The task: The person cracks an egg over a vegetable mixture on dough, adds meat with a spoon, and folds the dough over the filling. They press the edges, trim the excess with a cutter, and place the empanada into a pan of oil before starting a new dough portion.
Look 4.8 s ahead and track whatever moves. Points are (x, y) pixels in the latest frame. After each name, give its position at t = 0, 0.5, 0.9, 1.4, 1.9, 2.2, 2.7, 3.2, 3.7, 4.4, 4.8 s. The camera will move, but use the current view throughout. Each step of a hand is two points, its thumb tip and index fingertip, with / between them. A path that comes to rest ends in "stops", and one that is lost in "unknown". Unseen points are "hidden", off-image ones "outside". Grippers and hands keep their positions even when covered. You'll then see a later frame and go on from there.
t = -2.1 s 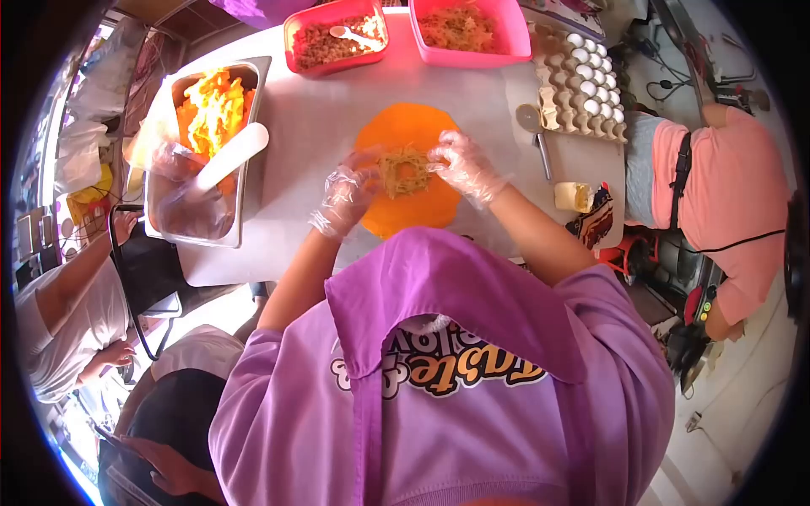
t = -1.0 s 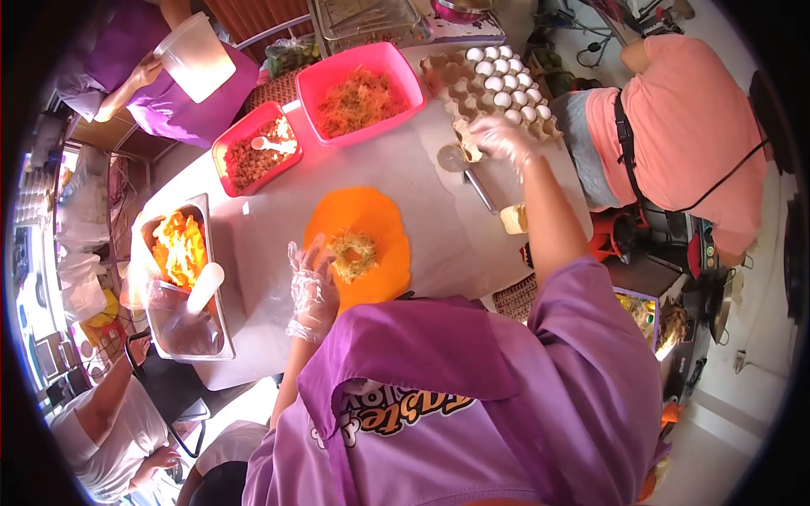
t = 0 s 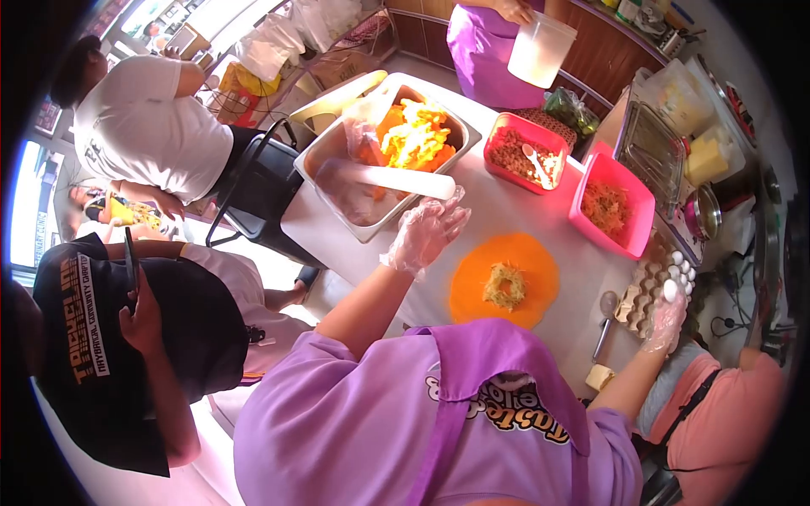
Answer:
white egg: (670, 290) (637, 275) (599, 260) (527, 234) (528, 263) (528, 266) (516, 278) (515, 284) (514, 283) (508, 278) (510, 271)
left hand: (439, 207)/(454, 191) (429, 193)/(442, 187) (431, 196)/(436, 184) (473, 250)/(473, 229) (521, 269)/(532, 258) (531, 276)/(537, 268) (520, 286)/(526, 275) (513, 286)/(518, 282) (519, 281)/(519, 282) (507, 273)/(512, 272) (504, 274)/(511, 270)
right hand: (675, 291)/(674, 284) (425, 162)/(422, 146) (407, 164)/(405, 153) (537, 228)/(523, 222) (534, 266)/(523, 258) (527, 266)/(520, 263) (516, 288)/(513, 266) (512, 291)/(513, 270) (511, 289)/(515, 271) (512, 288)/(512, 268) (519, 277)/(521, 261)

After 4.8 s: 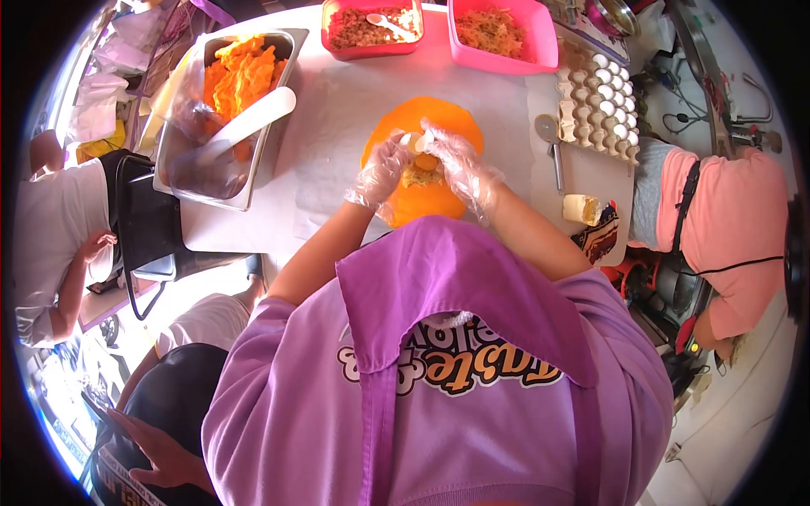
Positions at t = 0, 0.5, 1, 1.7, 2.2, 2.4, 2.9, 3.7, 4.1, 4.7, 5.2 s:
white egg: (415, 142) (413, 139) (405, 127) hidden hidden hidden hidden hidden hidden hidden hidden
wrapped pale yellow cheese block: (581, 209) (581, 209) (581, 209) (581, 209) (581, 209) (581, 209) (581, 209) (581, 209) (581, 209) (578, 208) (459, 174)
left hand: (410, 148)/(417, 140) (404, 137)/(412, 130) (387, 122)/(400, 103) (338, 257)/(348, 257) (359, 248)/(365, 247) (360, 249)/(365, 247) (341, 293)/(342, 292) (336, 208)/(327, 179) (326, 210)/(320, 186) (362, 190)/(372, 163) (432, 140)/(470, 139)
right hand: (427, 143)/(422, 126) (444, 122)/(432, 112) (445, 139)/(439, 131) (445, 159)/(443, 142) (443, 161)/(441, 143) (443, 160)/(442, 143) (438, 111)/(436, 93) (390, 29)/(391, 32) (549, 98)/(539, 84) (577, 210)/(590, 196) (468, 194)/(469, 134)

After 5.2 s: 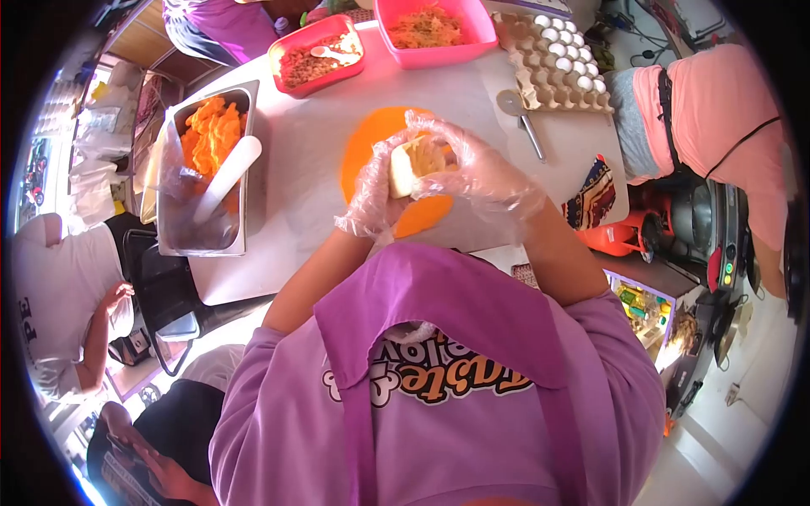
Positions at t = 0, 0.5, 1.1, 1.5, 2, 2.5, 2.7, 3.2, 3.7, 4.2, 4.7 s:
wrapped pale yellow cheese block: (416, 166) (386, 184) (381, 193) (381, 185) (383, 179) (326, 193) (322, 200) (322, 200) (329, 198) (328, 196) (344, 180)
left hand: (380, 142)/(422, 131) (368, 161)/(397, 148) (380, 169)/(392, 159) (373, 168)/(382, 151) (374, 170)/(363, 162) (309, 189)/(304, 183) (301, 198)/(300, 189) (299, 196)/(307, 183) (305, 193)/(315, 179) (302, 190)/(313, 175) (314, 189)/(311, 149)
right hand: (426, 181)/(414, 126) (391, 192)/(355, 161) (384, 193)/(364, 174) (373, 158)/(366, 159) (385, 145)/(374, 148) (400, 146)/(394, 146) (400, 142)/(399, 148) (394, 160)/(393, 154) (397, 175)/(392, 161) (394, 167)/(384, 155) (355, 189)/(340, 159)

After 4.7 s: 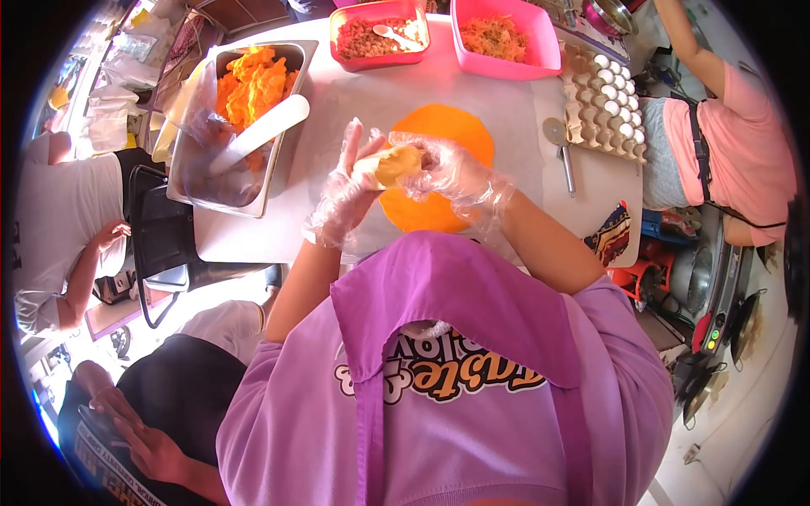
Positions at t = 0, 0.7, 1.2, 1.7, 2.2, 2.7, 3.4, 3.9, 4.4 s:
wrapped pale yellow cheese block: (391, 167) (395, 182) (398, 185) (401, 186) (393, 186) (395, 185) (395, 197) (398, 197) (358, 189)
left hand: (362, 170)/(361, 127) (408, 188)/(398, 161) (405, 185)/(397, 167) (407, 190)/(401, 172) (401, 190)/(393, 164) (403, 190)/(393, 168) (405, 213)/(400, 180) (405, 214)/(399, 187) (366, 210)/(356, 183)
right hand: (402, 180)/(391, 145) (403, 202)/(383, 163) (397, 201)/(389, 170) (413, 202)/(393, 179) (422, 187)/(413, 189) (409, 207)/(390, 176) (416, 199)/(407, 181) (419, 193)/(415, 185) (460, 144)/(457, 143)

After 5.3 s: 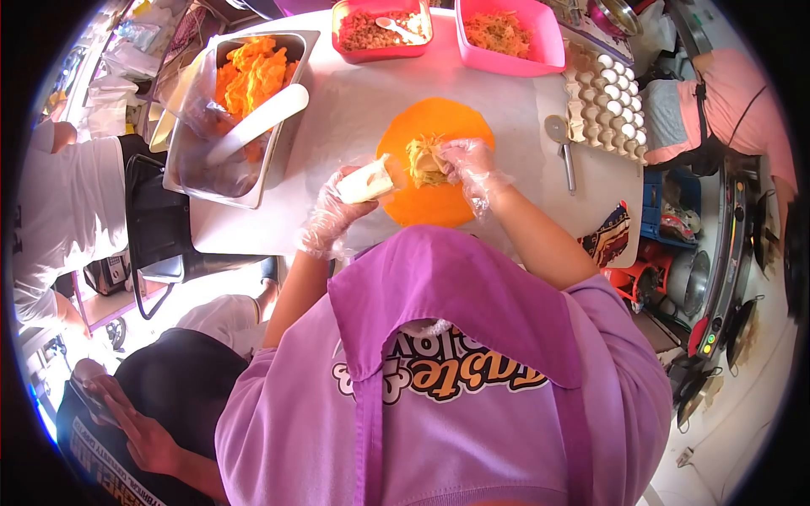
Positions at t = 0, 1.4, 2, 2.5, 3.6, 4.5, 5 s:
wrapped pale yellow cheese block: (368, 181) (370, 185) (370, 185) (375, 184) (392, 185) (385, 174) (349, 173)
left hand: (379, 203)/(368, 176) (378, 207)/(370, 179) (379, 208)/(371, 180) (385, 207)/(378, 179) (406, 209)/(412, 173) (399, 201)/(387, 165) (370, 202)/(368, 161)
right hand: (441, 149)/(440, 153) (432, 139)/(439, 146) (455, 150)/(447, 148) (464, 181)/(468, 175) (410, 193)/(391, 163) (443, 146)/(439, 140) (445, 163)/(440, 148)

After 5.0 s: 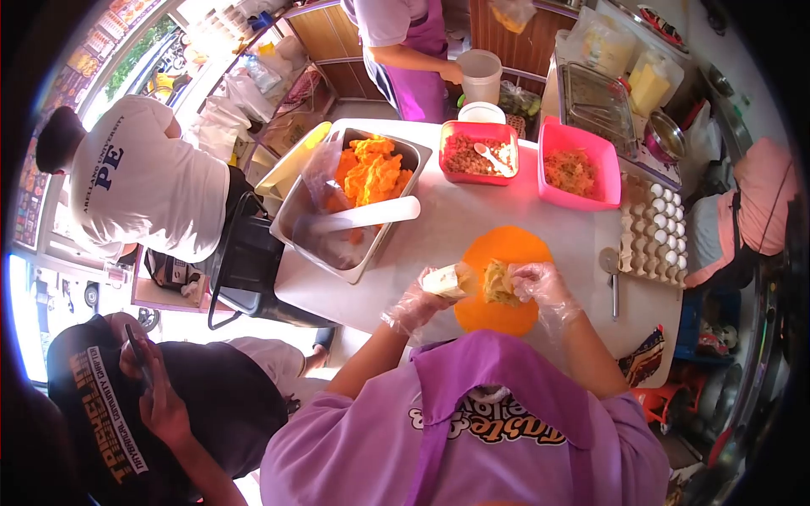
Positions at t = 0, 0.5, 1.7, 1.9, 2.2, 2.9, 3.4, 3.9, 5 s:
wrapped pale yellow cheese block: (445, 281) (469, 300) (448, 282) (448, 282) (458, 277) (610, 304) (609, 312) (609, 312) hidden
small white plastic spoon: (492, 157) (492, 157) (492, 157) (492, 157) (492, 157) hidden hidden hidden (484, 140)
left hand: (451, 306)/(455, 273) (466, 321)/(470, 293) (437, 305)/(438, 274) (437, 305)/(438, 276) (446, 299)/(448, 270) (426, 240)/(455, 231) (446, 211)/(464, 201) (463, 202)/(487, 179) (427, 269)/(423, 246)
right hand: (513, 285)/(511, 273) (484, 305)/(481, 290) (516, 282)/(520, 275) (520, 284)/(517, 277) (536, 276)/(535, 267) (605, 310)/(615, 304) (486, 279)/(487, 262) (468, 255)/(464, 259) (493, 143)/(491, 150)

